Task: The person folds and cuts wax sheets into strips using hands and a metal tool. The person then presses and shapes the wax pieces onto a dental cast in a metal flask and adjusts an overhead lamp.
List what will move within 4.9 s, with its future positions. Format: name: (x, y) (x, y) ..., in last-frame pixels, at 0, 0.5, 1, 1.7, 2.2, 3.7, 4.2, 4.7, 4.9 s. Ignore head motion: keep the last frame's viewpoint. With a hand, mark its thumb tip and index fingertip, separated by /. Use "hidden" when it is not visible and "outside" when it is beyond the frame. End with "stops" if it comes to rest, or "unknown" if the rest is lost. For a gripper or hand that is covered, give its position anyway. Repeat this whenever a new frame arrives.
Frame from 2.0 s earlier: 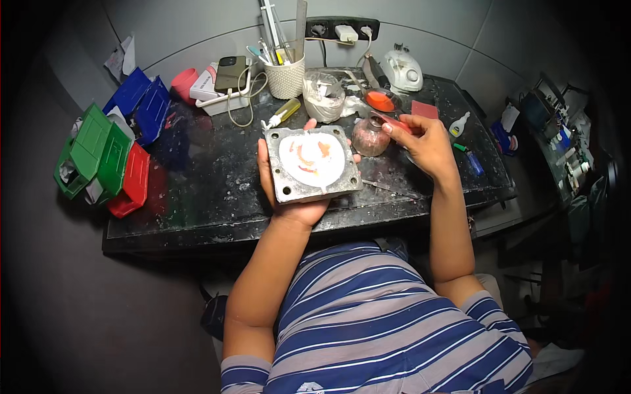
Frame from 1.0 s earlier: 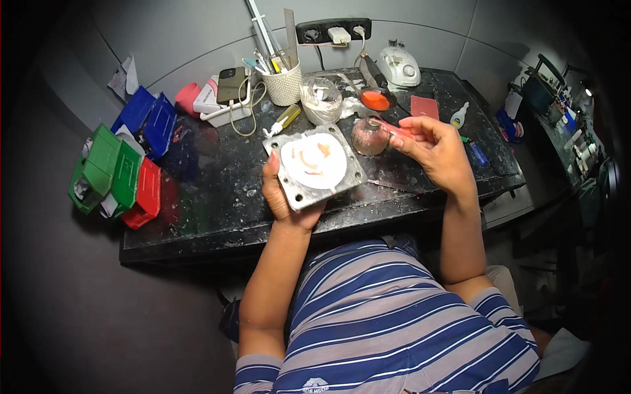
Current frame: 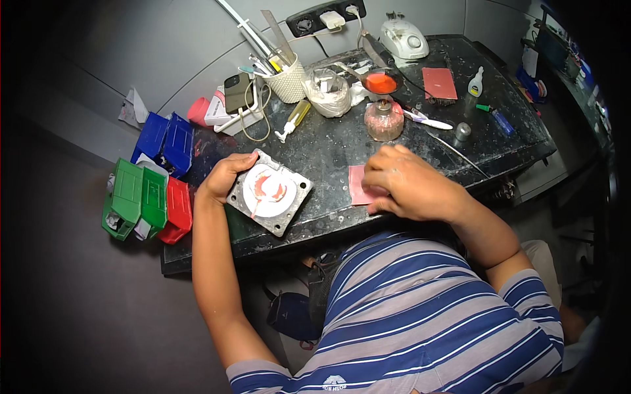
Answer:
metal flask with white dental cast: (269, 193) (286, 192) stops
pink wax sheet: (363, 185) (367, 204) (371, 199) stops
left hand: (253, 153)/(266, 164) (303, 159)/(297, 164) (366, 225)/(365, 215) (364, 227)/(370, 218) (367, 225)/(366, 221) stops
right hand: (371, 203)/(372, 190) (384, 227)/(382, 220) (383, 228)/(380, 216) (384, 224)/(380, 214) (384, 224)/(382, 213) (389, 221)/(393, 211) (381, 225)/(379, 214) (381, 225)/(381, 216) (387, 222)/(391, 214)

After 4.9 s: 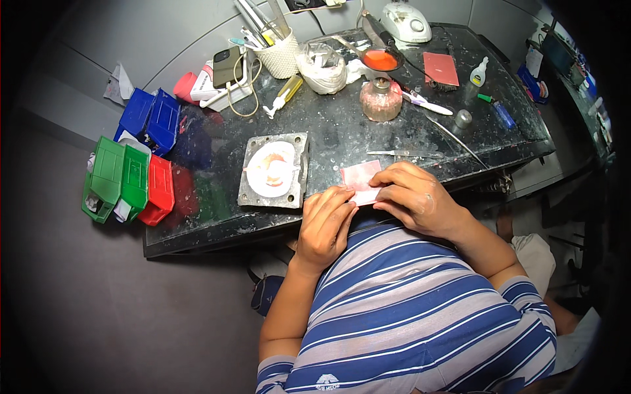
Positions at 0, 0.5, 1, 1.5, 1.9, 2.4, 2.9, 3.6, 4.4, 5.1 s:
pink wax sheet: (362, 181) (364, 181) (361, 178) (360, 176) (362, 176) (362, 178) (363, 179) (364, 178) (361, 174) (375, 174)
flat metal wax knife: (403, 154) (403, 154) (403, 154) (403, 154) (403, 154) (403, 154) (403, 154) (403, 154) (414, 128) (441, 152)
left hand: (355, 210)/(354, 203) (355, 210)/(355, 202) (364, 209)/(363, 200) (367, 207)/(366, 200) (367, 206)/(367, 198) (363, 206)/(361, 199) (358, 209)/(356, 202) (365, 214)/(358, 192) (373, 209)/(369, 179) (394, 207)/(377, 176)
right hand: (379, 207)/(383, 198) (387, 205)/(392, 193) (383, 205)/(385, 195) (379, 205)/(380, 195) (384, 204)/(382, 195) (385, 200)/(388, 193) (389, 200)/(391, 193) (392, 200)/(389, 190) (422, 145)/(408, 132) (420, 153)/(409, 136)

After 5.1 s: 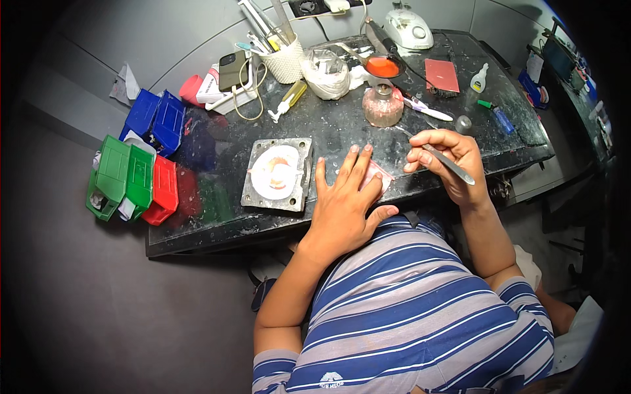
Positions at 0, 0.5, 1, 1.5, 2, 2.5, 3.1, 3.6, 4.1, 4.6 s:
flat metal wax knife: (440, 157) (438, 155) (432, 156) (403, 181) (396, 187) (406, 193) (422, 199) (406, 179) (392, 163) (373, 166)
left hand: (394, 211)/(378, 181) (392, 213)/(377, 178) (389, 216)/(378, 177) (394, 221)/(377, 176) (385, 209)/(376, 177) (385, 208)/(378, 174) (387, 208)/(374, 170) (383, 210)/(373, 174) (363, 205)/(365, 183) (373, 203)/(360, 197)
right hand: (420, 157)/(409, 141) (421, 155)/(405, 147) (415, 157)/(402, 145) (389, 175)/(382, 162) (381, 185)/(372, 168) (390, 190)/(384, 175) (406, 193)/(401, 181) (411, 164)/(407, 159) (399, 167)/(402, 160) (383, 169)/(387, 158)

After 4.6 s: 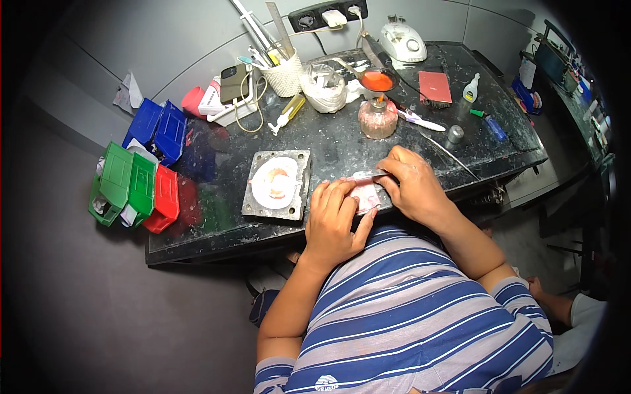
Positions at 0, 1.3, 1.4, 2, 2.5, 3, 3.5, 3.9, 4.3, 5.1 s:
flat metal wax knife: (369, 176) (425, 149) stops
left hand: (370, 212)/(357, 206) (361, 221)/(363, 215) (361, 222)/(362, 215) (359, 216)/(358, 209) stops
right hand: (379, 179)/(382, 168) (372, 222)/(373, 209) (372, 221)/(372, 209) (373, 217)/(369, 207) (372, 214)/(366, 205) (367, 212)/(368, 205) (372, 211)/(368, 205) (373, 210)/(372, 203) stops

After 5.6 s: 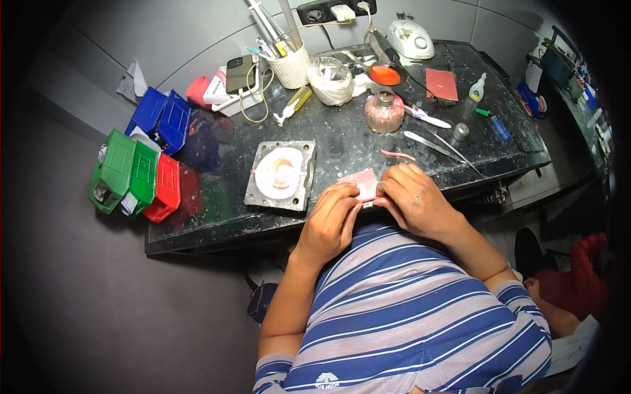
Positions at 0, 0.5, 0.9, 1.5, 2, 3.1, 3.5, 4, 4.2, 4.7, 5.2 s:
left hand: (359, 206)/(357, 202) (363, 214)/(360, 207) (362, 213)/(359, 207) (362, 212)/(354, 208) (361, 211)/(359, 205) (368, 210)/(365, 205) (368, 210)/(365, 206) (364, 210)/(360, 209) (362, 211)/(357, 210) (359, 216)/(353, 209) (367, 216)/(366, 191)
right hand: (379, 201)/(383, 194) (380, 211)/(387, 202) (374, 213)/(370, 204) (378, 214)/(369, 206) (381, 211)/(374, 207) (387, 205)/(389, 199) (383, 207)/(384, 199) (392, 205)/(390, 198) (394, 205)/(392, 198) (400, 202)/(401, 196) (448, 153)/(450, 145)

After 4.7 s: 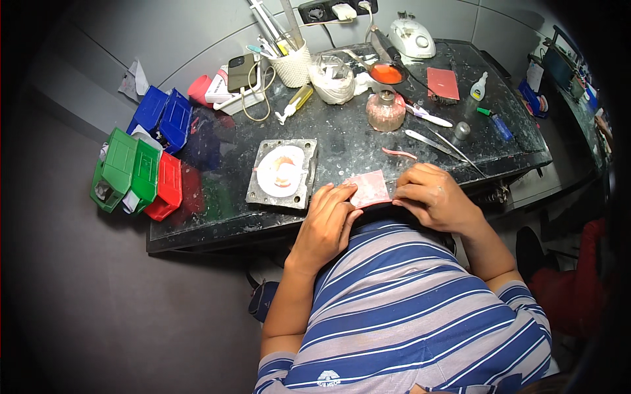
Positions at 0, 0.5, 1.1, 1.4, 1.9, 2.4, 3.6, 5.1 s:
flat metal wax knife: (433, 144) (433, 143) (434, 143) (434, 142) (432, 142) (400, 192) (397, 188) (402, 208)
left hand: (360, 214)/(353, 207) (368, 215)/(366, 190) (367, 214)/(363, 189) (369, 213)/(366, 185) (373, 212)/(364, 181) (379, 215)/(363, 178) (375, 210)/(363, 176) (377, 206)/(365, 179)
right hand: (401, 201)/(401, 194) (449, 152)/(451, 144) (451, 147)/(450, 145) (453, 146)/(449, 140) (416, 155)/(413, 150) (384, 183)/(377, 165) (382, 186)/(371, 173) (389, 198)/(382, 183)

